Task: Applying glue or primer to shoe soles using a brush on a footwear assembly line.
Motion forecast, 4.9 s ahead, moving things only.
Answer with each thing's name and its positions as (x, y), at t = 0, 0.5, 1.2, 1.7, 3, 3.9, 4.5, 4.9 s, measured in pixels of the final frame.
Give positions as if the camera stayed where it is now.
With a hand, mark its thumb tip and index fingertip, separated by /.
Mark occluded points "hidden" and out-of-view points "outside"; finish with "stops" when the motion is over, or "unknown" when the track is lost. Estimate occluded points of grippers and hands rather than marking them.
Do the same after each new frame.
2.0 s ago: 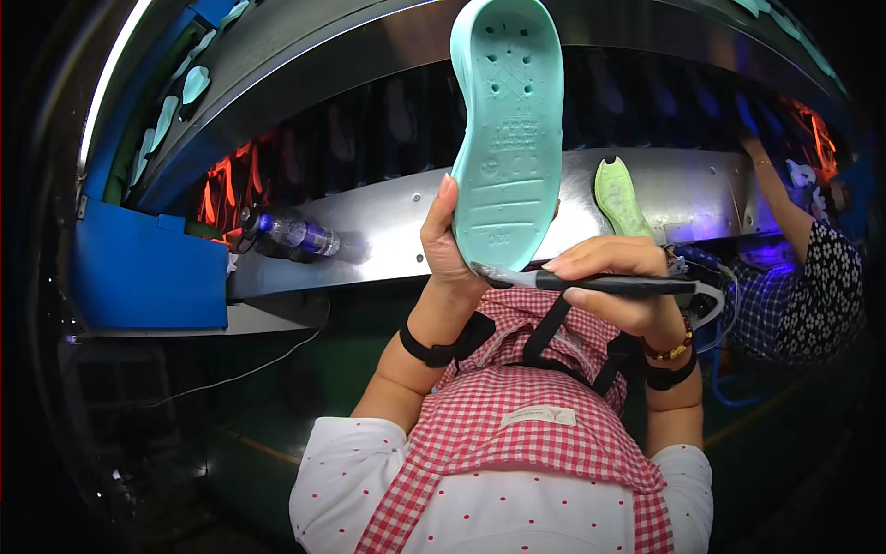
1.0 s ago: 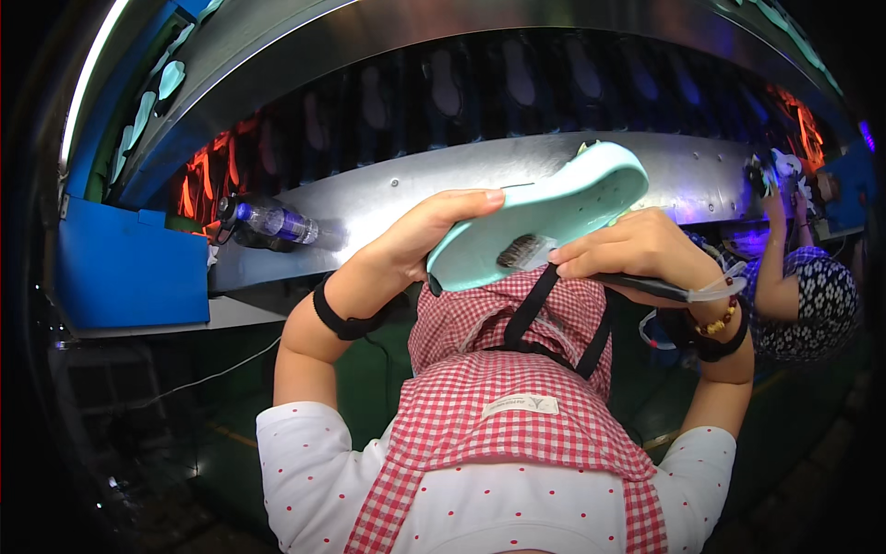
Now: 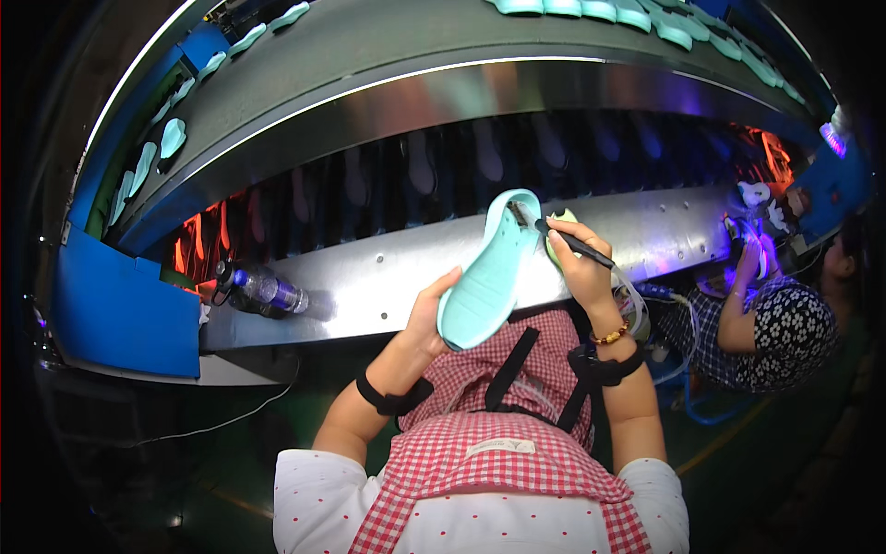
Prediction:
black-handled glue brush: (561, 237) (511, 299) (582, 274) (578, 284) (592, 272) (529, 363) (526, 336) (547, 335)
turquoise shoe sole: (490, 271) (482, 253) (203, 118) stops
turquoise shoe sole: (518, 4) (518, 4) (518, 4) outside (447, 287) (454, 301) (466, 303) (429, 284)
left hand: (459, 268)/(492, 268) (459, 257)/(482, 251) (237, 71)/(255, 70) outside (426, 281)/(466, 273) (398, 280)/(458, 265) (408, 270)/(482, 257) (361, 279)/(430, 238)
right hand: (556, 237)/(553, 225) (503, 308)/(502, 281) (597, 275)/(584, 265) (581, 289)/(580, 279) (604, 275)/(598, 263) (520, 372)/(509, 358) (517, 350)/(505, 334) (533, 354)/(520, 333)

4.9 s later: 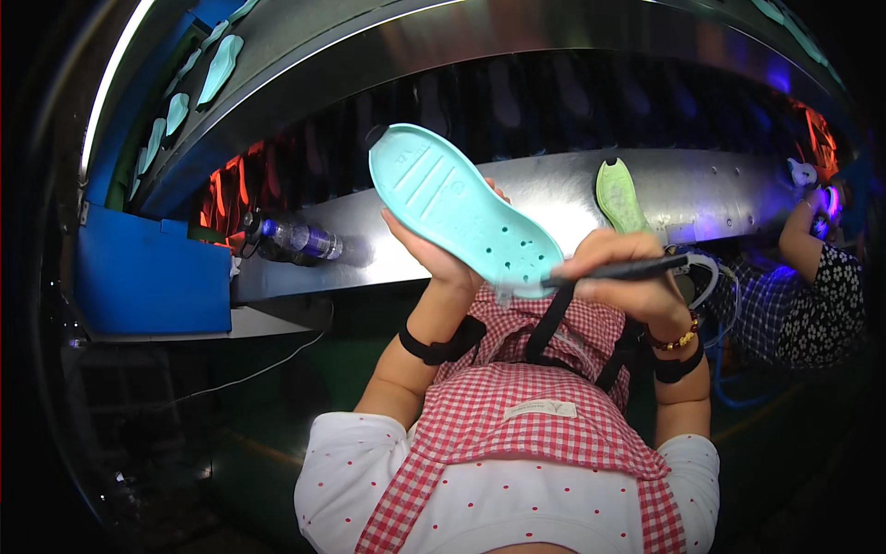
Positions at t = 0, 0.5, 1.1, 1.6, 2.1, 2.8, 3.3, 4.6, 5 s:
black-handled glue brush: (595, 274) (594, 277) (587, 256) (601, 301) (596, 289) (584, 247) (570, 252) (573, 258) (576, 246)
turquoise shoe sole: (464, 212) (454, 194) (542, 163) (536, 245) (512, 232) (506, 238) (496, 221) (497, 134) (500, 121)
left hand: (387, 210)/(465, 164) (364, 196)/(458, 146) (467, 181)/(520, 175) (500, 220)/(525, 237) (427, 211)/(475, 217) (453, 196)/(530, 191) (427, 186)/(514, 166) (439, 161)/(500, 136) (436, 146)/(491, 131)
right hand: (578, 296)/(565, 271) (582, 292)/(572, 272) (578, 271)/(571, 248) (594, 317)/(574, 308) (598, 307)/(588, 290) (573, 252)/(568, 238) (557, 262)/(548, 241) (561, 270)/(548, 249) (567, 262)/(558, 240)

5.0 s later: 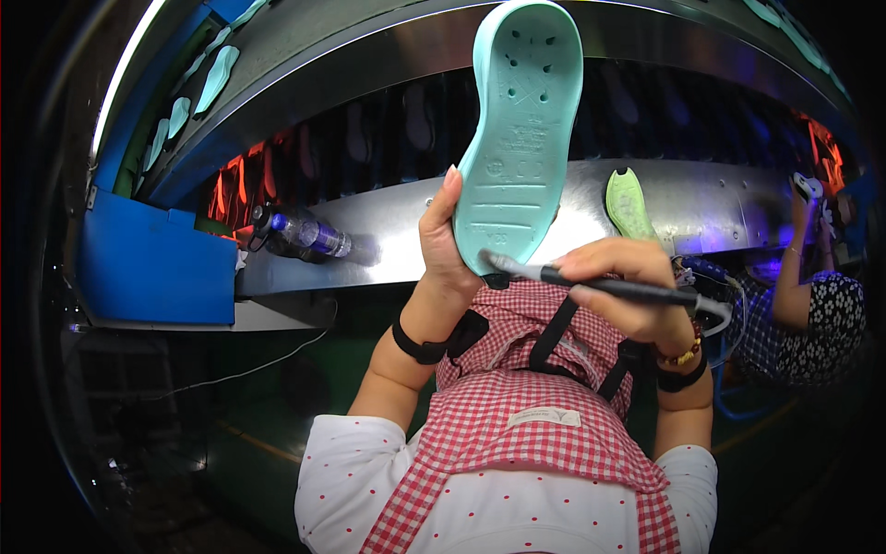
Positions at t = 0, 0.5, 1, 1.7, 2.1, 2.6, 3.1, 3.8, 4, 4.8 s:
black-handled glue brush: (588, 281) (615, 322) (635, 313) (578, 237) (597, 219) (555, 264) (577, 266) (575, 271) (583, 262) (547, 246)
turquoise shoe sole: (518, 141) (566, 254) (544, 259) (556, 231) (534, 213) (526, 198) (539, 205) (539, 213) (533, 217) (509, 206)
left hand: (451, 168)/(508, 151) (531, 230)/(561, 229) (512, 241)/(535, 237) (527, 228)/(546, 216) (498, 207)/(524, 196) (470, 199)/(516, 193) (480, 207)/(527, 204) (484, 213)/(528, 214) (482, 217)/(526, 220) (484, 205)/(510, 198)
right hand: (579, 296)/(571, 275) (600, 335)/(581, 326) (624, 318)/(604, 311) (553, 238)/(548, 247) (581, 219)/(575, 216) (568, 295)/(549, 275) (573, 272)/(561, 253) (568, 281)/(558, 263) (577, 269)/(568, 253) (539, 249)/(532, 223)

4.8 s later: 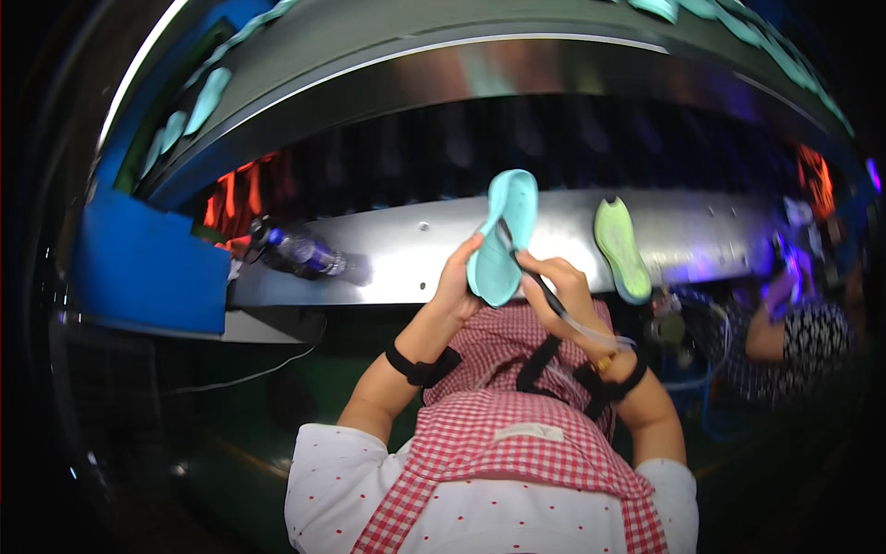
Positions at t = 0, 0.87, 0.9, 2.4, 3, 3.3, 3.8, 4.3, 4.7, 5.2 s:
black-handled glue brush: (537, 281) (618, 257) (615, 257) (606, 264) (543, 318) (562, 260) (581, 300) (579, 320) (567, 326) (583, 337)
turquoise shoe sole: (503, 238) (229, 70) stops
turquoise shoe sole: hidden outside outside (509, 278) (480, 255) (511, 281) (472, 240) (451, 223) (518, 205) (558, 285)
left hand: (479, 237)/(504, 230) (480, 10)/outside (498, 14)/outside (463, 250)/(523, 250) (429, 237)/(486, 221) (455, 239)/(528, 234) (400, 232)/(482, 204) (362, 227)/(461, 181) (454, 237)/(516, 228) (522, 264)/(555, 265)
right hand: (529, 283)/(524, 258) (621, 263)/(622, 249) (619, 262)/(619, 248) (609, 263)/(606, 248) (528, 323)/(521, 305) (543, 267)/(537, 250) (561, 309)/(557, 289) (568, 334)/(562, 315) (555, 340)/(546, 320) (574, 353)/(564, 344)

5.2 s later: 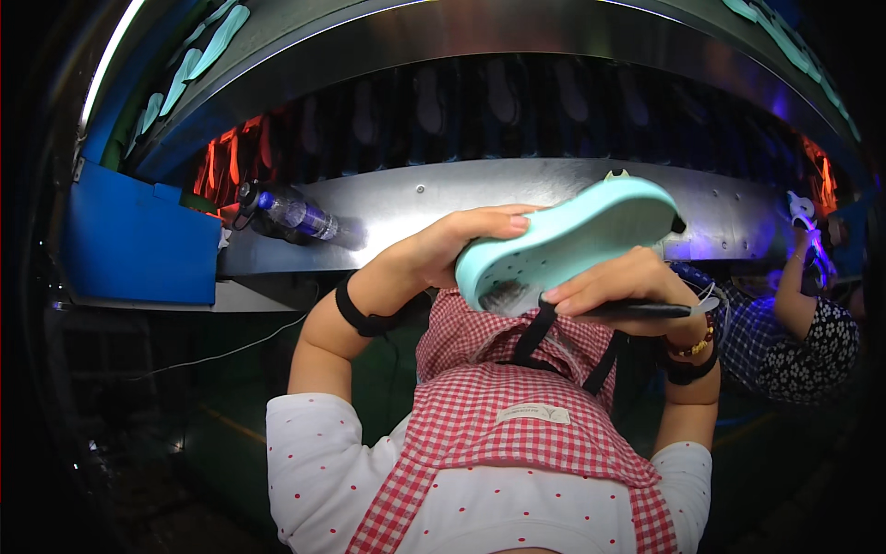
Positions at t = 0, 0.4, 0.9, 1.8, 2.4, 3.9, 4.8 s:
black-handled glue brush: (592, 305) (616, 308) (609, 285) (562, 310) (585, 294) (611, 282) (649, 190)
turquoise shoe sole: (565, 245) (536, 249) (488, 223) (487, 211) (458, 171) (571, 211) (551, 209)
left hand: (525, 223)/(560, 228) (489, 210)/(520, 235) (415, 171)/(491, 171) (411, 180)/(500, 162) (378, 152)/(470, 124) (526, 177)/(557, 198) (510, 194)/(547, 207)
right hand: (583, 323)/(572, 313) (615, 326)/(599, 311) (596, 298)/(597, 274) (535, 325)/(525, 308) (576, 320)/(565, 294) (590, 304)/(577, 287) (630, 195)/(628, 182)

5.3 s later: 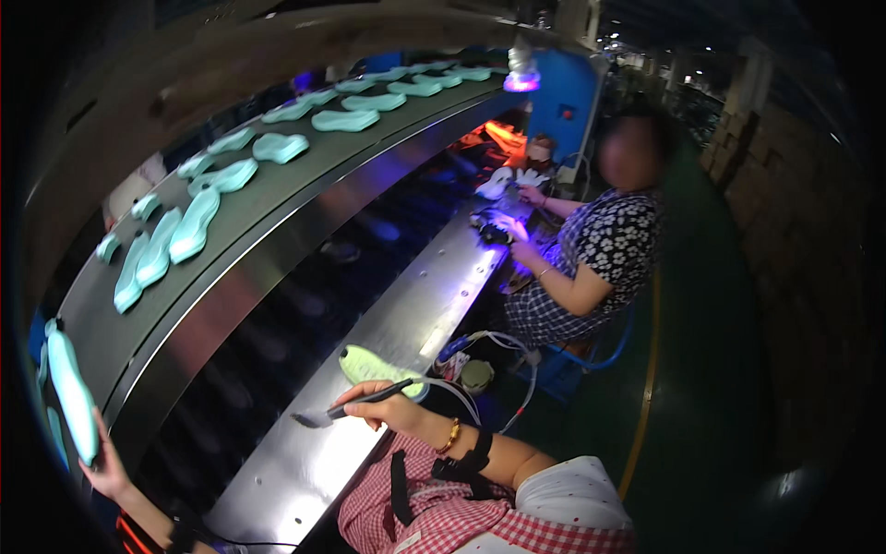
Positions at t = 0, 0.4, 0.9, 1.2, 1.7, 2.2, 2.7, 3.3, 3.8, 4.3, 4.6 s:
black-handled glue brush: (354, 404) (383, 385) (386, 384) (403, 374) (416, 375) (397, 377) (403, 373) (417, 368) (412, 343) (391, 381) (356, 388)
turquoise shoe sole: (131, 273) (131, 273) (131, 273) (131, 273) (131, 273) (131, 273) (131, 273) (120, 276) (156, 370) (329, 431) (347, 434)
turquoise shoe sole: (158, 248) (158, 248) (158, 248) (158, 248) (155, 243) (149, 236) (160, 211) (212, 180) (212, 180) hidden hidden
turquoise shoe sole: (194, 226) (194, 226) (194, 226) (194, 226) (194, 226) (191, 215) (194, 190) (249, 162) (249, 162) hidden hidden
left hand: (84, 439)/(90, 421) (106, 386)/(98, 376) (117, 382)/(99, 366) (136, 314)/(117, 291) (159, 272)/(138, 265) (200, 243)/(177, 238) (203, 209)/(189, 212) (135, 309)/(116, 305) (158, 428)/(156, 407) (294, 437)/(334, 406) (302, 430)/(346, 398)
right hand: (348, 409)/(338, 404) (376, 387)/(368, 385) (383, 386)/(375, 383) (401, 374)/(395, 371) (416, 372)/(409, 369) (397, 374)/(391, 372) (403, 370)/(398, 368) (416, 372)/(410, 364) (412, 344)/(405, 337) (391, 377)/(380, 371) (354, 389)/(346, 383)

